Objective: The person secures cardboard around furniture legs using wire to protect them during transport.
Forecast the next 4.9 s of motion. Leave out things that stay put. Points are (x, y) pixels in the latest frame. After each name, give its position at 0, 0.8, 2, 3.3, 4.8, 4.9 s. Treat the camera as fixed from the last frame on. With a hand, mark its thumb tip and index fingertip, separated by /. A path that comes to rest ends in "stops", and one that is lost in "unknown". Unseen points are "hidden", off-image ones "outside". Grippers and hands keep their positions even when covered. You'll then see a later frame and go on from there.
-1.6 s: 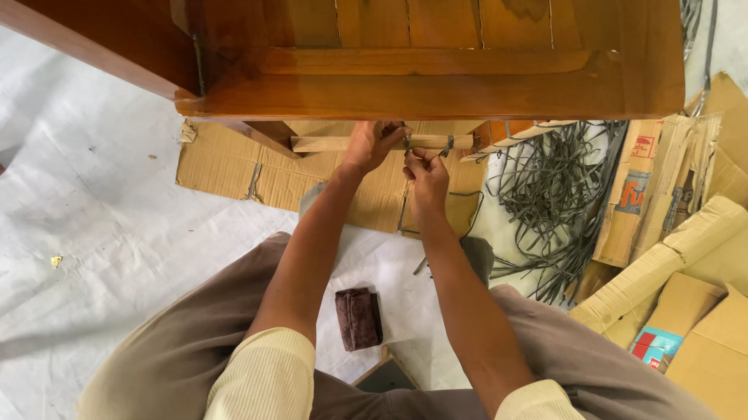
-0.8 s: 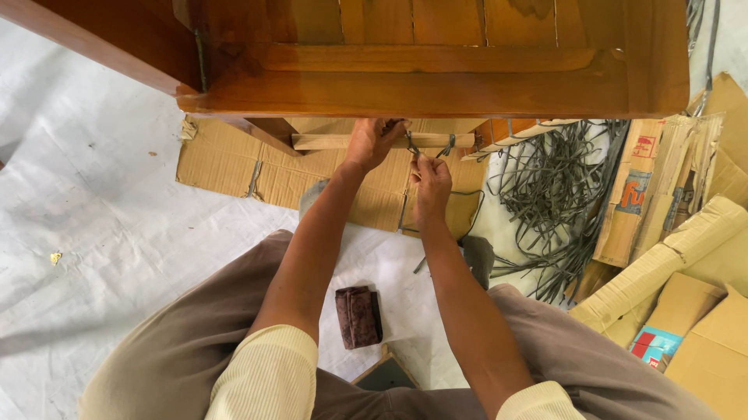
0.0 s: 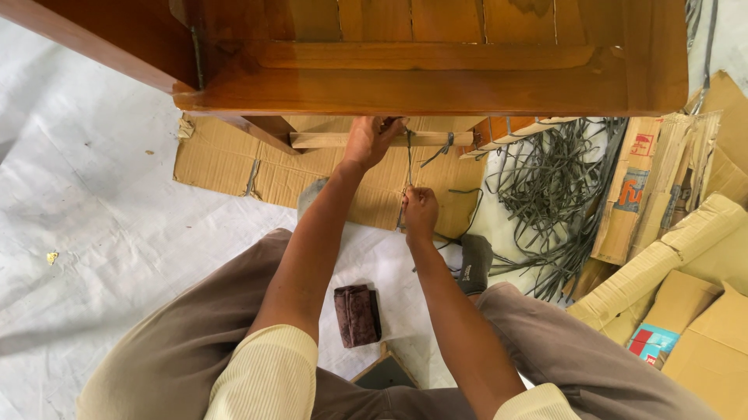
dark grey tying cord: (409, 161) (402, 167) (402, 160) (412, 128) (406, 135) (407, 132)
right hand: (409, 185)/(410, 193) (413, 204)/(425, 203) (407, 151)/(405, 146) (425, 114)/(416, 121) (410, 149)/(403, 161) (404, 153)/(403, 147)

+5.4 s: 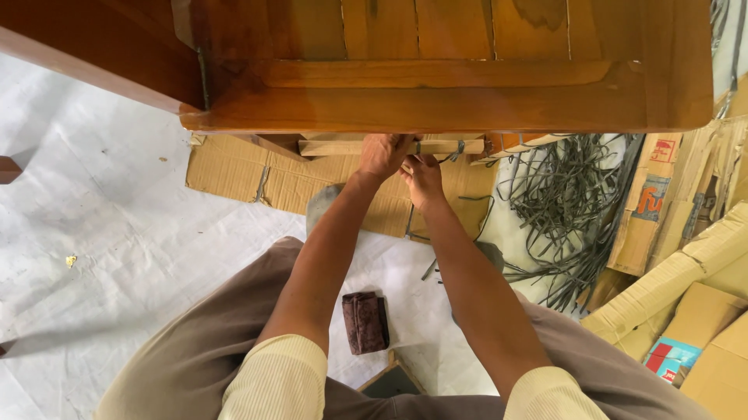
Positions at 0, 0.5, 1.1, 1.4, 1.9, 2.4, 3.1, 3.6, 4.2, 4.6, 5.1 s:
left hand: (414, 133)/(417, 134) (414, 123)/(416, 132) (417, 132)/(416, 135) (420, 139)/(416, 134) (420, 136)/(415, 140) (421, 140)/(413, 142) (410, 145)/(415, 132) (414, 143)/(414, 141) (408, 125)/(406, 123) (401, 118)/(396, 117) (407, 119)/(406, 121)
right hand: (406, 155)/(408, 147) (408, 170)/(406, 174) (416, 170)/(412, 174) (423, 165)/(416, 167) (424, 170)/(418, 163) (421, 153)/(426, 152) (427, 148)/(435, 149) (428, 145)/(422, 150) (423, 154)/(420, 159) (420, 163)/(418, 168) (428, 162)/(423, 163)

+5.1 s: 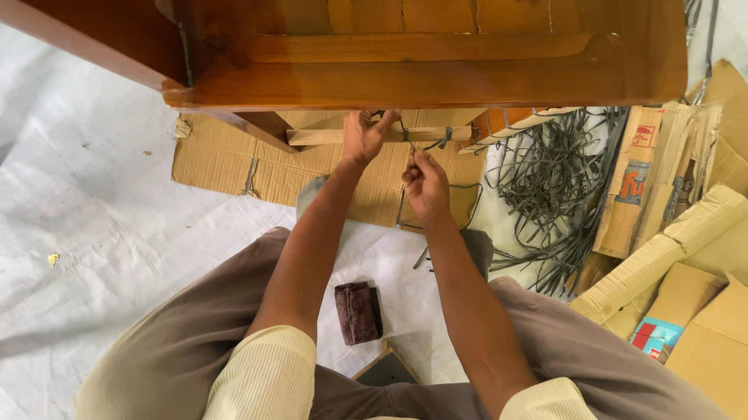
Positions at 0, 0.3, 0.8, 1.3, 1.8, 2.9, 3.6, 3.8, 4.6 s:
dark grey tying cord: (406, 135) (405, 131) (406, 130) (406, 134) (408, 132) (408, 129) (406, 139) (406, 140) (409, 154)
dark grey tying cord: (479, 192) (479, 192) (479, 192) (479, 192) (479, 192) (479, 192) (479, 192) (479, 192) (493, 210)
left hand: (396, 109)/(396, 111) (400, 114)/(400, 122) (401, 133)/(403, 120) (402, 131)/(398, 125) (401, 132)/(400, 124) (402, 126)/(393, 128) (401, 120)/(398, 115) (401, 120)/(397, 118) (414, 156)/(413, 120)
right hand: (418, 154)/(413, 154) (412, 134)/(408, 127) (410, 131)/(411, 133) (412, 130)/(416, 128) (407, 136)/(411, 131) (408, 135)/(403, 130) (405, 157)/(405, 161) (404, 162)/(404, 168) (468, 218)/(474, 210)

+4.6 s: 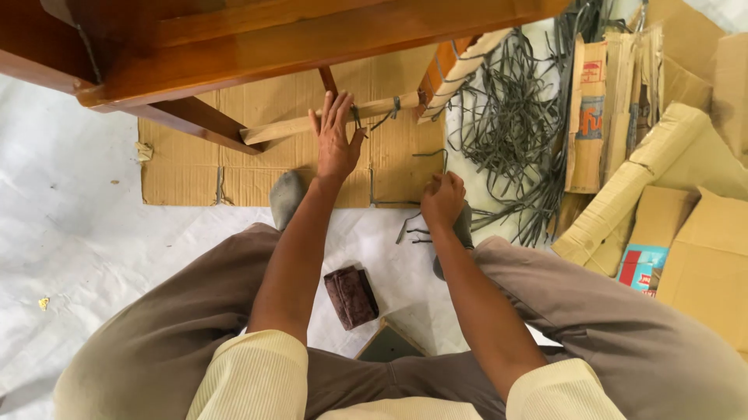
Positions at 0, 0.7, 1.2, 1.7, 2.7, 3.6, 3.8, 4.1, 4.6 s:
dark grey tying cord: (444, 167) (407, 194) (392, 223) (355, 194) (298, 153) (308, 154) (302, 153) (298, 132) (302, 133)
left hand: (362, 130)/(351, 95) (398, 185)/(395, 174) (371, 172)/(372, 176) (337, 142)/(330, 141) (300, 132)/(299, 129) (305, 132)/(304, 123) (307, 130)/(308, 115) (302, 125)/(298, 118) (307, 130)/(306, 126)
right hand: (430, 184)/(435, 176) (414, 194)/(411, 185) (389, 207)/(392, 203) (354, 170)/(348, 162) (321, 164)/(314, 161) (315, 168)/(316, 172) (318, 162)/(316, 173) (313, 105)/(316, 118) (310, 105)/(316, 121)

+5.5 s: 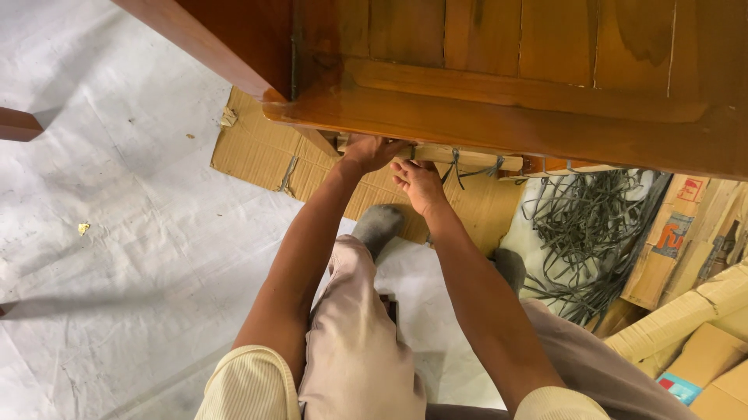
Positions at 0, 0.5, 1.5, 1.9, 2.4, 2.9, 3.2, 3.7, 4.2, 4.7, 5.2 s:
left hand: (406, 142)/(405, 129) (412, 141)/(403, 132) (411, 148)/(408, 138) (414, 150)/(413, 142) (409, 143)/(404, 133) (418, 149)/(406, 131) (403, 137)/(409, 131) (403, 121)/(394, 113) (407, 124)/(403, 110) (414, 138)/(410, 128) (413, 145)/(411, 135)
right hand: (404, 157)/(405, 150) (406, 174)/(408, 176) (413, 154)/(414, 148) (418, 148)/(429, 149) (417, 150)/(417, 153) (426, 145)/(421, 151) (420, 153)/(417, 155) (415, 160)/(414, 166) (421, 161)/(416, 162) (411, 146)/(409, 141) (417, 145)/(416, 146)

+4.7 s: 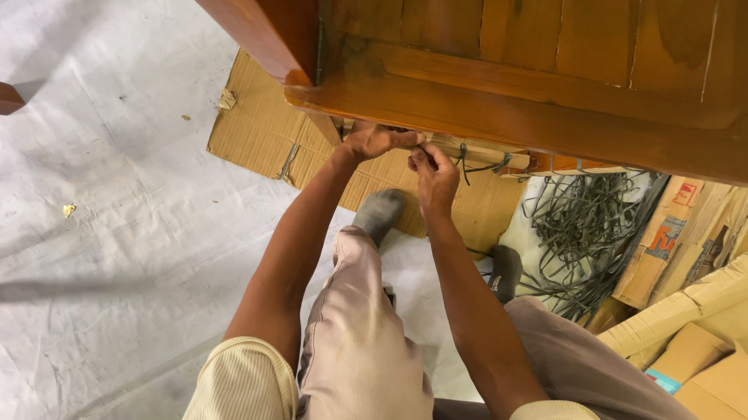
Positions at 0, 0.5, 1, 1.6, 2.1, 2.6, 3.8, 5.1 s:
dark grey tying cord: (420, 145) (424, 142) (421, 141) (419, 140) (415, 142) (414, 141) (416, 142) (466, 146)
left hand: (422, 139)/(417, 129) (420, 146)/(418, 135) (420, 146)/(416, 134) (420, 143)/(413, 128) (413, 143)/(412, 134) (412, 145)/(412, 136) (414, 134)/(411, 126) (467, 230)/(476, 220)
right hand: (417, 147)/(416, 141) (424, 146)/(422, 147) (424, 146)/(425, 144) (420, 148)/(423, 145) (416, 147)/(416, 143) (415, 147)/(416, 144) (412, 167)/(414, 171) (580, 245)/(588, 244)

